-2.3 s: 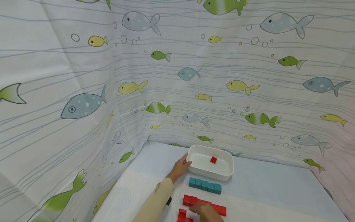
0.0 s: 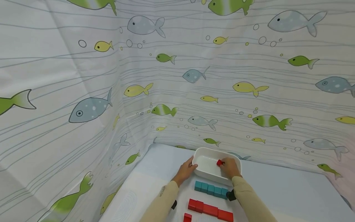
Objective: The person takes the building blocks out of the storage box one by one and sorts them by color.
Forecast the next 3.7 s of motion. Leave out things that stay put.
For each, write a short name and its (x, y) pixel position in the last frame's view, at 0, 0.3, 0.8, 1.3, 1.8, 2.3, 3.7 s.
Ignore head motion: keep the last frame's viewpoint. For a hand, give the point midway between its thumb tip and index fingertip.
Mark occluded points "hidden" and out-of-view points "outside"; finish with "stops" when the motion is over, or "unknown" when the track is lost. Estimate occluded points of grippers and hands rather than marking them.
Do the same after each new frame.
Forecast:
small red cube block: (220, 163) (219, 160) (219, 162) (216, 185) (205, 220) outside outside
right hand: (219, 165) (218, 162) (218, 164) (214, 189) outside outside unknown

